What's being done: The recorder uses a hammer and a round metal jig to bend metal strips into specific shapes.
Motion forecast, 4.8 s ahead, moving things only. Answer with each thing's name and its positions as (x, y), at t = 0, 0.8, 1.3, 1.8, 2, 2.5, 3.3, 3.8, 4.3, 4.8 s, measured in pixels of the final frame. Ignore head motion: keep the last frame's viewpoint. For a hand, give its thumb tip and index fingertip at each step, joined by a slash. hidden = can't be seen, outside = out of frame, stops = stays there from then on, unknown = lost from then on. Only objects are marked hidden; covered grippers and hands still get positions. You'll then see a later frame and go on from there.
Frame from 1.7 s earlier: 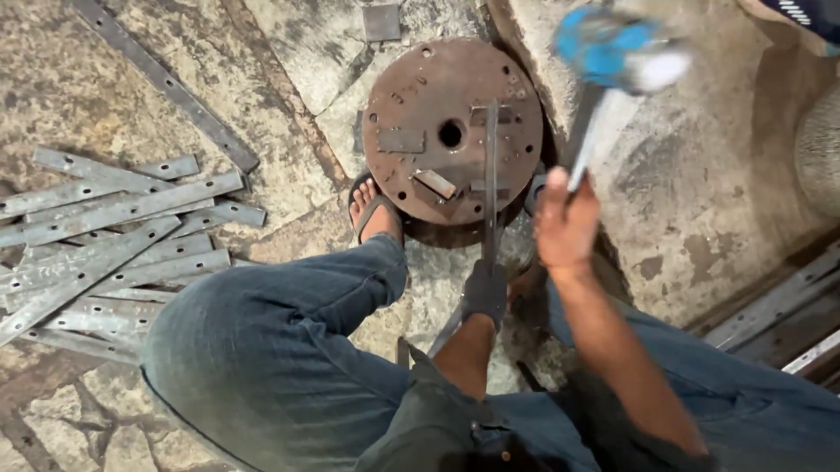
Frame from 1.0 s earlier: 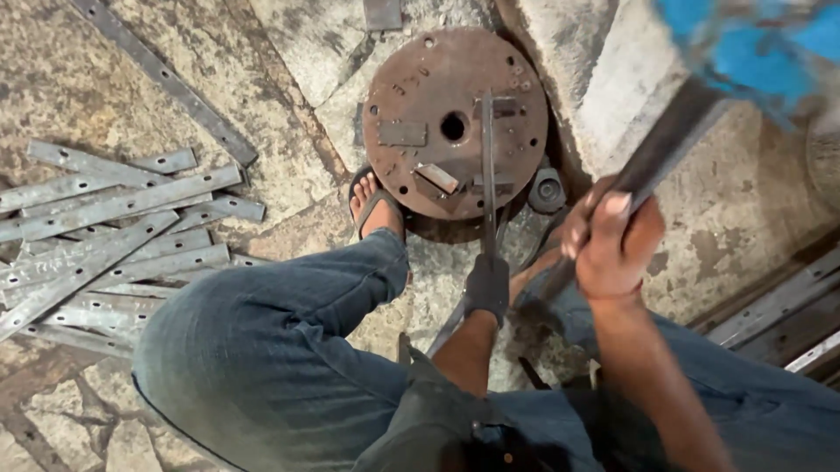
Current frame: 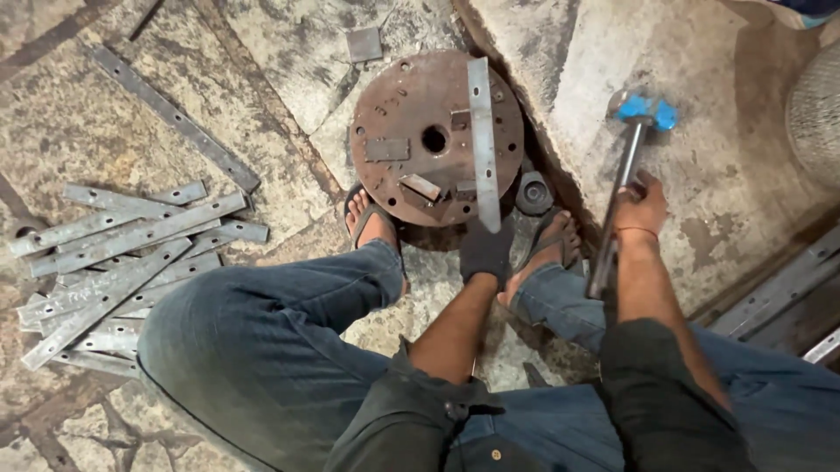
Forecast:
blue-headed hammer: (626, 177) (778, 184) stops
flat metal strip with holes: (484, 160) (642, 120) (673, 116) (691, 140) (663, 131) (634, 145) (624, 159) (615, 165) (614, 156) (610, 155)
long narrow straight steel bar: hidden (489, 280) (513, 272) (552, 136) (585, 136) (598, 146) (585, 164) (573, 167) (576, 158) (577, 169)
left hand: (512, 220)/(482, 222) (510, 253)/(484, 244) (524, 269)/(508, 259) (565, 144)/(559, 116) (600, 110)/(596, 70) (611, 115)/(612, 71) (603, 116)/(606, 75) (584, 111)/(587, 76) (589, 109)/(590, 74) (592, 111)/(592, 79)
right hand: (622, 187)/(639, 171) (612, 152)/(607, 153) (639, 158)/(634, 143) (666, 180)/(666, 132) (643, 175)/(622, 166) (619, 178)/(604, 159) (618, 176)/(598, 163) (614, 177)/(595, 159) (610, 173)/(591, 158) (612, 170)/(589, 163)

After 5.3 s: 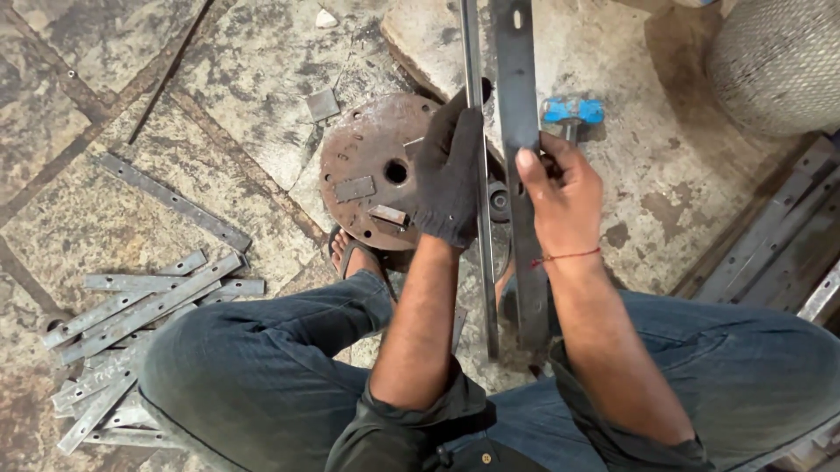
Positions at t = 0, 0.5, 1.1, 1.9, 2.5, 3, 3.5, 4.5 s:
flat metal strip with holes: (524, 164) (510, 165) (509, 174) (506, 177) (504, 178) (518, 170) (525, 175) (453, 176)
long narrow straight steel bar: (480, 164) (485, 164) (495, 172) (486, 180) (472, 189) (476, 214) (480, 253) (455, 335)
left hand: (472, 116)/(469, 97) (478, 120)/(475, 96) (477, 122)/(475, 96) (472, 123)/(472, 100) (469, 123)/(472, 102) (481, 183)/(472, 173) (493, 230)/(484, 230) (481, 268)/(477, 265)
right hand: (520, 157)/(528, 140) (509, 158)/(521, 139) (512, 157)/(524, 139) (515, 162)/(521, 134) (514, 164)/(518, 133) (526, 159)/(535, 134) (532, 166)/(543, 143) (462, 175)/(467, 161)

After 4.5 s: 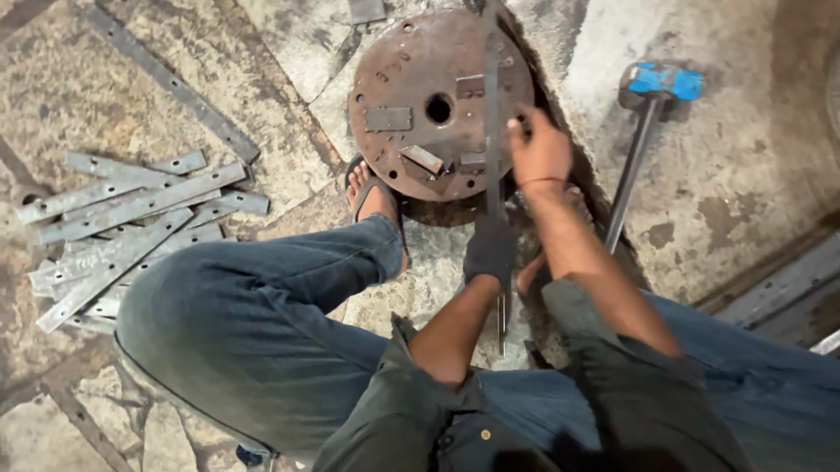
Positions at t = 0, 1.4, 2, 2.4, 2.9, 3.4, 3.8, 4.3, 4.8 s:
blue-headed hammer: (639, 151) (521, 175) (582, 161) (580, 139) (520, 154) (508, 143) (585, 107) (504, 141) (493, 170)
flat metal strip with holes: (493, 118) (489, 122) (492, 127) (488, 141) (502, 146) (497, 150) (493, 95) (476, 106) (503, 148)
left hand: (503, 228)/(497, 223) (507, 204)/(501, 212) (509, 216)/(503, 223) (508, 238)/(503, 232) (521, 233)/(513, 231) (521, 248)/(515, 245) (509, 197)/(505, 198) (503, 209)/(498, 212) (516, 224)/(501, 227)
right hand: (512, 122)/(522, 105) (523, 227)/(532, 235) (536, 218)/(544, 214) (566, 218)/(552, 228) (534, 206)/(529, 230) (520, 186)/(529, 198) (579, 206)/(570, 208) (529, 210)/(543, 195) (518, 196)/(527, 202)

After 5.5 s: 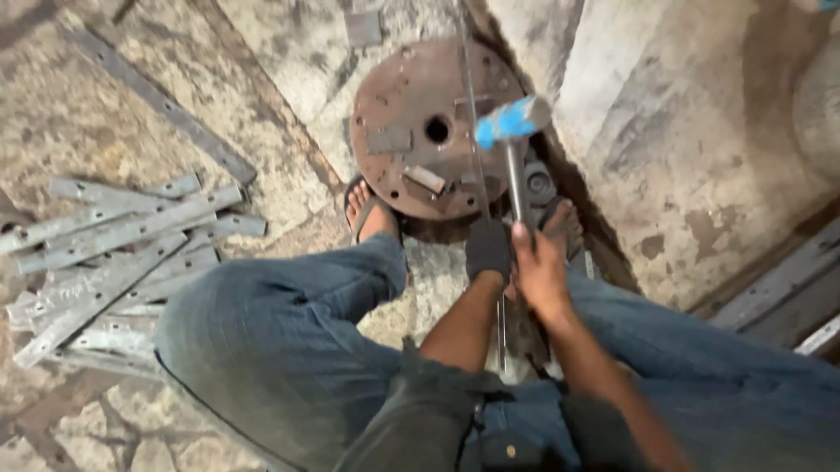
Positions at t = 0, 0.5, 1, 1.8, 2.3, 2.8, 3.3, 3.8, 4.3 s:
blue-headed hammer: (516, 184) (511, 177) (640, 167) (653, 181) stops
flat metal strip with holes: (474, 125) (479, 107) (492, 139) (644, 155) (677, 135) (688, 138) (668, 150) (645, 158) (648, 161)
long narrow straight steel bar: (501, 328) (501, 328) (501, 328) (526, 294) (520, 264) (531, 264) (725, 233) (753, 241) (739, 227)
left hand: (504, 217)/(499, 225) (498, 203)/(494, 216) (505, 230)/(491, 234) (523, 245)/(516, 225) (499, 262)/(490, 256) (516, 254)/(498, 250) (593, 132)/(595, 87) (610, 134)/(611, 94) (605, 131)/(609, 98)
right hand: (516, 230)/(523, 231) (516, 219)/(522, 223) (623, 197)/(642, 196) (634, 164)/(632, 160) (658, 162)/(652, 169) (670, 165)/(656, 170) (656, 178)/(654, 156) (637, 182)/(633, 153) (642, 181)/(638, 152)

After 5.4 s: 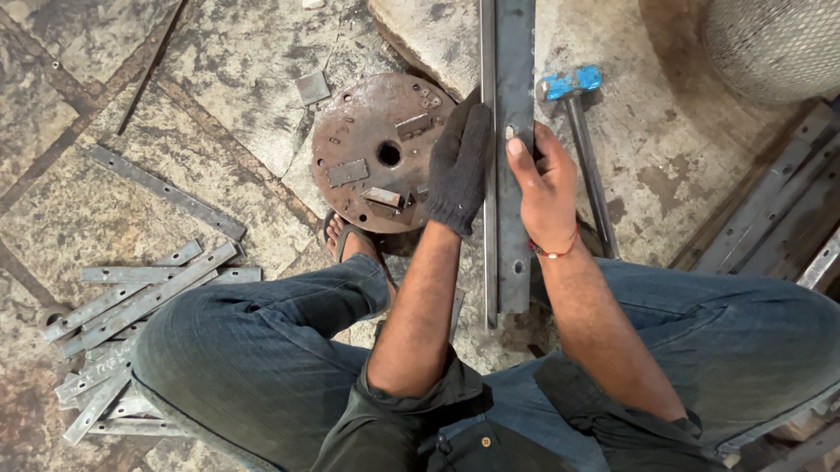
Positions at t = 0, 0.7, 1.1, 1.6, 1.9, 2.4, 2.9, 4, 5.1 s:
blue-headed hammer: (585, 151) (585, 151) (585, 151) (585, 151) (585, 151) (582, 134) (524, 131) (463, 159) (438, 168)
flat metal strip with holes: (516, 131) (508, 135) (528, 141) (483, 159) (433, 153) (429, 153) (427, 136) (437, 149) (420, 131)
long narrow straight steel bar: (490, 151) (479, 156) (472, 250) (471, 287) hidden hidden hidden hidden hidden
left hand: (483, 115)/(484, 90) (482, 142)/(479, 129) (474, 260)/(463, 259) (462, 221)/(470, 229) (471, 233)/(463, 234) (461, 219)/(457, 224) (456, 200)/(458, 211) (490, 232)/(477, 235) (458, 205)/(458, 212)
right hand: (513, 143)/(507, 126) (504, 148)/(506, 132) (525, 147)/(524, 139) (479, 165)/(492, 148) (442, 179)/(447, 167) (579, 173)/(607, 157) (525, 168)/(526, 186) (474, 200)/(481, 223) (449, 211)/(475, 189)

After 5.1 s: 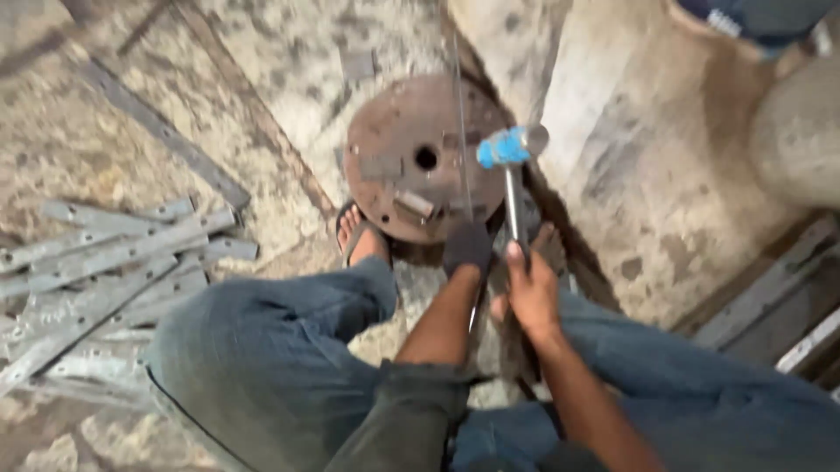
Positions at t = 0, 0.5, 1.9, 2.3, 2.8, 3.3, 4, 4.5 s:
blue-headed hammer: (514, 207) (500, 190) (495, 203) (510, 197) (552, 187) (553, 177) (501, 195) (605, 179)
flat metal strip with holes: (463, 138) (472, 164) (462, 135) (470, 126) (468, 167) (468, 182) (482, 155) (501, 164)
left hand: (485, 225)/(480, 230) (499, 248)/(490, 262) (486, 216)/(480, 224) (487, 205)/(479, 218) (486, 249)/(480, 256) (502, 281)/(488, 275) (508, 231)/(499, 243) (505, 241)/(499, 247)
right hand: (507, 252)/(534, 231) (499, 227)/(511, 232) (496, 239)/(507, 237) (505, 231)/(529, 225) (527, 230)/(529, 224) (530, 226)/(524, 228) (502, 232)/(514, 235) (586, 196)/(602, 203)

